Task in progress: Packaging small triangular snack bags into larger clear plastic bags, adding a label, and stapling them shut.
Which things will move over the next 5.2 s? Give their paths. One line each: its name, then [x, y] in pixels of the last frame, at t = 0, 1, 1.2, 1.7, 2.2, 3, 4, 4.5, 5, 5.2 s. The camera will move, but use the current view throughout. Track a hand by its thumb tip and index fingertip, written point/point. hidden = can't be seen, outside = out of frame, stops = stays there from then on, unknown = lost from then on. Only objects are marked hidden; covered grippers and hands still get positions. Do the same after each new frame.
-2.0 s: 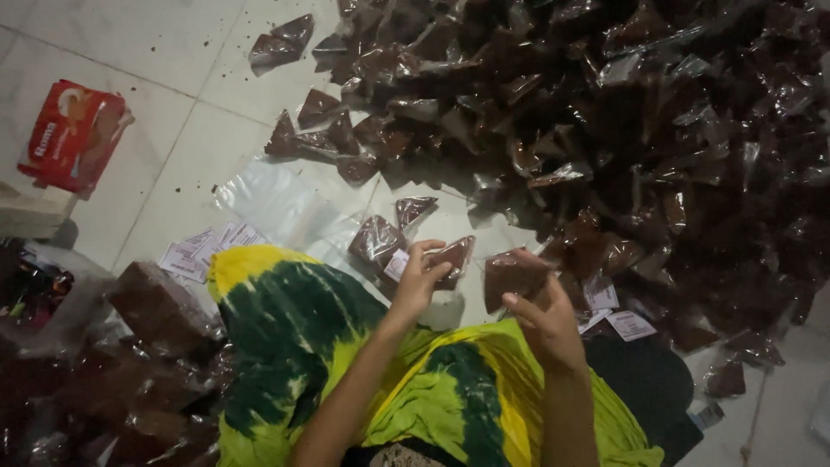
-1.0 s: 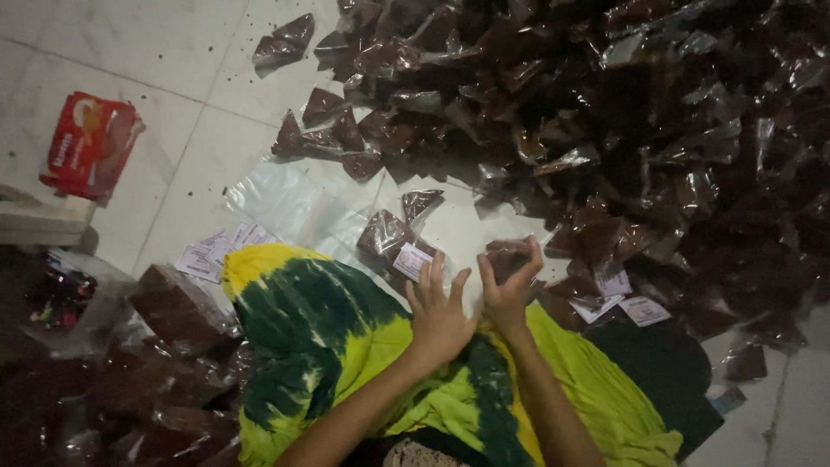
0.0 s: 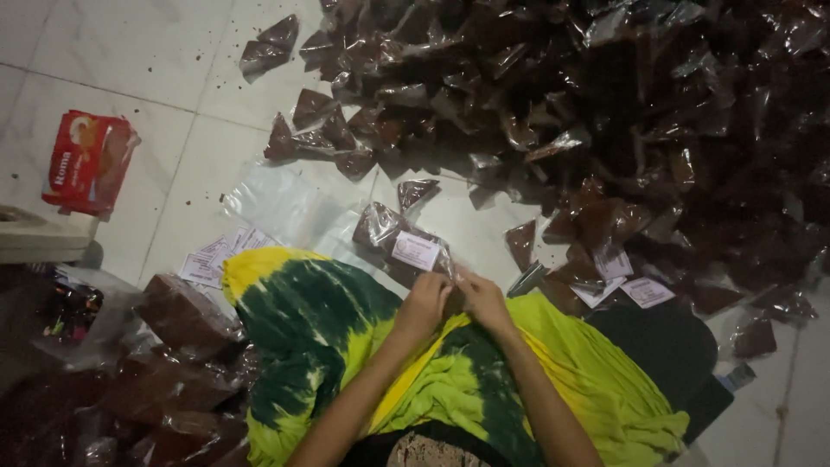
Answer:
clear plastic bag with snacks and label: [405, 249] [510, 305] [493, 309] [499, 308] [474, 330] [467, 312] [471, 293] [473, 299] [478, 296] [471, 298]
small metal stapler: [525, 280] [525, 280] [525, 280] [525, 280] [525, 280] [525, 280] [517, 254] [501, 251] [512, 261] [529, 258]
left hand: [456, 293]/[452, 291] [490, 333]/[493, 294] [488, 325]/[490, 290] [483, 314]/[480, 308] [476, 344]/[472, 330] [472, 298]/[468, 309] [473, 280]/[472, 274] [479, 282]/[473, 280] [482, 292]/[477, 280] [478, 291]/[471, 274]
right hand: [455, 280]/[453, 269] [592, 313]/[561, 265] [557, 309]/[562, 291] [534, 317]/[540, 315] [478, 347]/[488, 338] [477, 315]/[477, 319] [533, 216]/[512, 229] [490, 239]/[491, 264] [559, 239]/[524, 249] [576, 220]/[541, 244]

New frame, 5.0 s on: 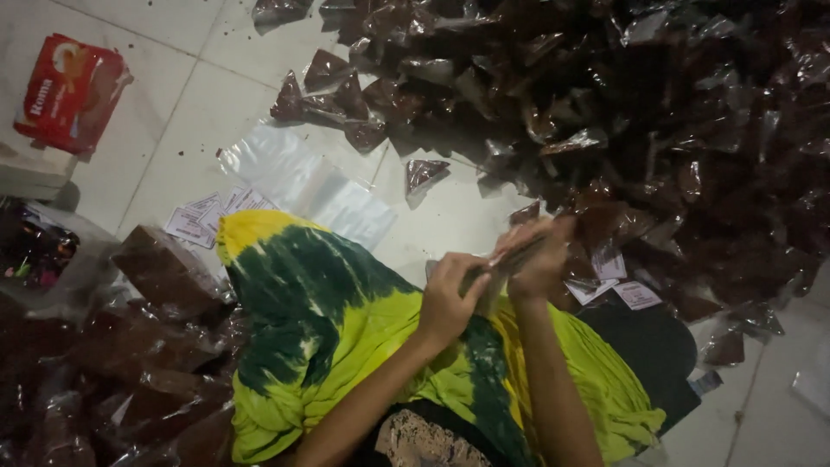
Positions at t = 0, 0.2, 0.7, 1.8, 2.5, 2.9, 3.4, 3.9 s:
clear plastic bag with snacks and label: [482, 282] [476, 283] [463, 283] [467, 282] [474, 296] stops
small metal stapler: [521, 249] [541, 248] [506, 288] [482, 291] [503, 273] [486, 301] [486, 307] [498, 291]
left hand: [489, 277]/[485, 265] [486, 276]/[479, 258] [479, 294]/[475, 284] [464, 257]/[473, 261] [478, 276]/[484, 277] [468, 269]/[475, 267] [477, 281]/[481, 284] [465, 277]/[471, 287]
right hand: [566, 232]/[532, 239] [588, 216]/[551, 236] [487, 294]/[492, 280] [475, 297]/[486, 286] [490, 275]/[505, 271] [478, 306]/[491, 292] [480, 310]/[491, 300] [489, 282]/[496, 278]

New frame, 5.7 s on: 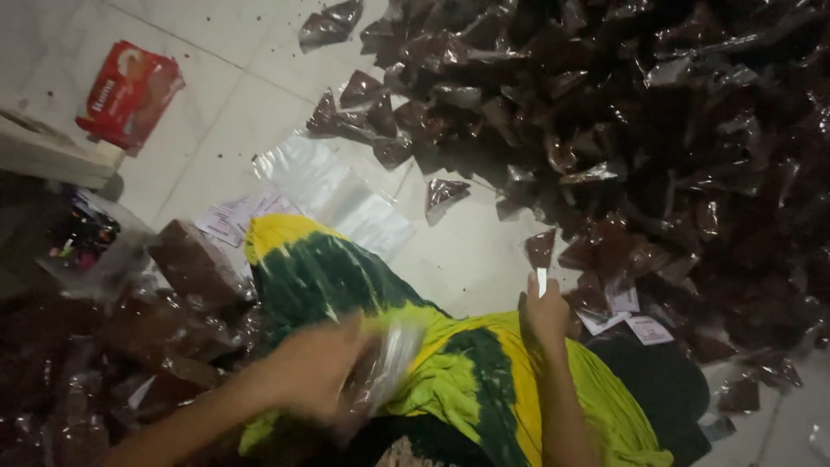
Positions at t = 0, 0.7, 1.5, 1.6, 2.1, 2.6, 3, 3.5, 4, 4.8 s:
clear plastic bag: [376, 223] [376, 224] [381, 229] [387, 234] [405, 250] [418, 261] [418, 261] [423, 258] [426, 255] [437, 259]
triangular brown snack packet: [539, 248] [539, 248] [529, 262] [522, 264] [486, 273] [529, 274] [502, 274] [485, 271] [483, 274] hidden
triangular brown snack packet: hidden hidden [457, 226] [457, 226] [457, 226] [485, 240] [482, 275] hidden hidden hidden
left hand: [361, 403]/[364, 354] [396, 261]/[379, 250] [378, 222]/[369, 225] [386, 217]/[367, 231] [448, 292]/[432, 264] [486, 254]/[486, 236] [497, 296]/[488, 256] [437, 277]/[425, 263] [434, 279]/[430, 265] [460, 283]/[448, 275]
right hand: [536, 277]/[536, 287] [615, 69]/[666, 39] [521, 277]/[532, 265] [494, 278]/[502, 265] [467, 284]/[484, 270] [519, 287]/[534, 287] [483, 276]/[508, 253] [475, 279]/[493, 249] [472, 279]/[495, 256] [483, 264]/[484, 259]

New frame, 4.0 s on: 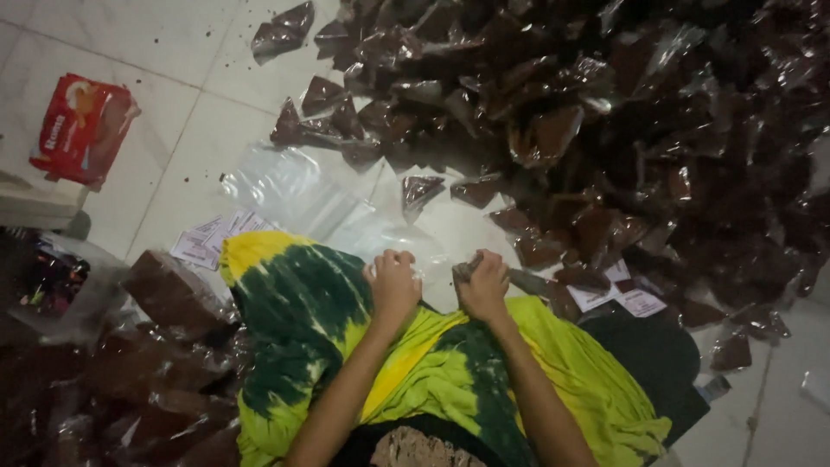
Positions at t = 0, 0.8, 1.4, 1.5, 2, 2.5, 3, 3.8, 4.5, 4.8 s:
clear plastic bag: [406, 257] [415, 260] [421, 274] [421, 274] [413, 265] [416, 261] [424, 253] [421, 247] [408, 225] [426, 243]
triangular brown snack packet: [420, 193] [420, 193] [436, 217] [433, 220] hidden hidden hidden hidden hidden hidden
triangular brown snack packet: [511, 219] [511, 219] [504, 236] [505, 237] [473, 252] [457, 266] [448, 265] [447, 272] hidden hidden
left hand: [416, 280]/[411, 266] [441, 282]/[429, 275] [435, 230]/[428, 213] [435, 240]/[423, 218] [446, 284]/[424, 238] [441, 254]/[414, 231] [459, 285]/[438, 244] [450, 291]/[441, 242] [420, 267]/[416, 251] [420, 231]/[406, 211]
right hand: [455, 276]/[476, 249] [464, 260]/[465, 254] [502, 246]/[518, 226] [500, 254]/[520, 224] [465, 279]/[470, 253] [450, 288]/[458, 253] [436, 274]/[461, 253] [462, 281]/[459, 270] [451, 284]/[453, 279] [450, 279]/[455, 271]

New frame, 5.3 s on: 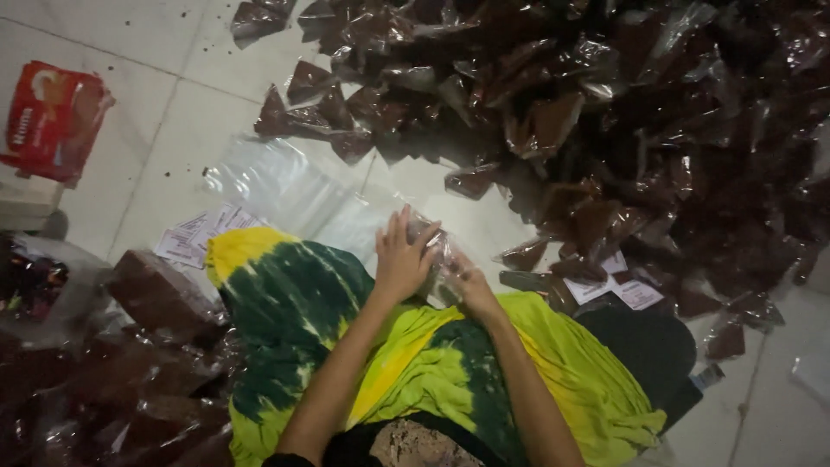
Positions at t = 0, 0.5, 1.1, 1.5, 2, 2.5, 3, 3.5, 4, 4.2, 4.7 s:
clear plastic bag: [418, 240] [399, 223] [399, 223] [403, 227] [408, 232] [405, 234] [411, 237] [391, 227] stops
triangular brown snack packet: [469, 182] [469, 182] [469, 182] [469, 182] [469, 182] [469, 182] [469, 182] [469, 182] [512, 229] [539, 231] [505, 247]
triangular brown snack packet: [523, 256] [514, 244] [483, 223] [479, 242] [441, 279] hidden hidden hidden hidden hidden hidden
triangular brown snack packet: hidden hidden hidden hidden hidden hidden hidden hidden [494, 168] [479, 193] [447, 227]
left hand: [437, 249]/[439, 225] [472, 264]/[474, 224] [420, 234]/[420, 226] [435, 287]/[441, 253] [433, 278]/[428, 279] [434, 270]/[431, 276] [452, 284]/[449, 281] [424, 250]/[422, 228] [485, 172]/[498, 149] [458, 201]/[466, 197] [426, 244]/[440, 250]
right hand: [442, 277]/[442, 256] [512, 235]/[516, 231] [482, 219]/[496, 204] [461, 255]/[489, 220] [429, 293]/[427, 272] [440, 291]/[434, 274] [448, 277]/[447, 267] [455, 230]/[454, 220] [520, 236]/[510, 228] [523, 253]/[527, 235] [511, 254]/[513, 235]

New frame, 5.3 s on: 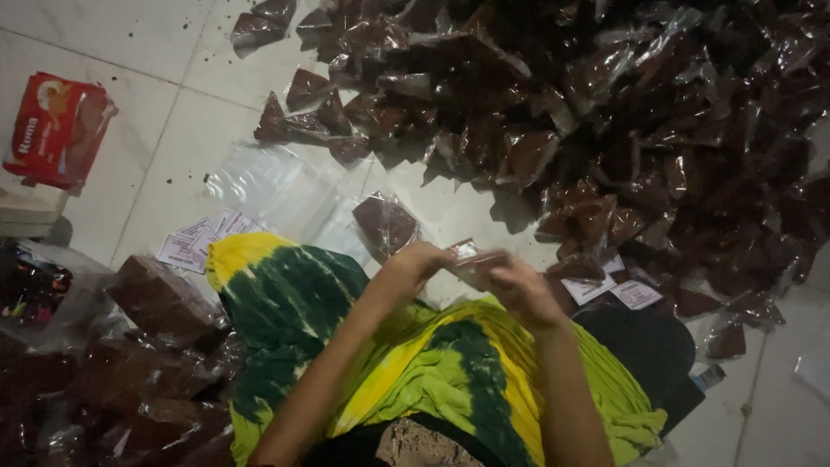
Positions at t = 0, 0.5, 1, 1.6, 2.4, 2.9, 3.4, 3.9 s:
clear plastic bag: [388, 226] [384, 223] [394, 230] [427, 238] [420, 251] [401, 240] [401, 233] [395, 240]
white printed paper label: [612, 266] [612, 266] [612, 266] [612, 266] [619, 272] [470, 271] [441, 235] [408, 238]
triangular brown snack packet: [482, 269] [467, 275] [443, 262] hidden hidden hidden hidden hidden
left hand: [437, 266]/[455, 254] [435, 262]/[419, 228] [441, 277]/[434, 245] [411, 208]/[382, 194] [461, 273]/[452, 242] [416, 234]/[413, 213] [405, 228]/[407, 207] [417, 237]/[404, 209]
right hand: [494, 268]/[486, 247] [467, 282]/[468, 260] [453, 269]/[453, 255] [480, 255]/[481, 255] [619, 274]/[627, 267] [484, 280]/[486, 272] [454, 239]/[459, 244] [425, 250]/[424, 265]

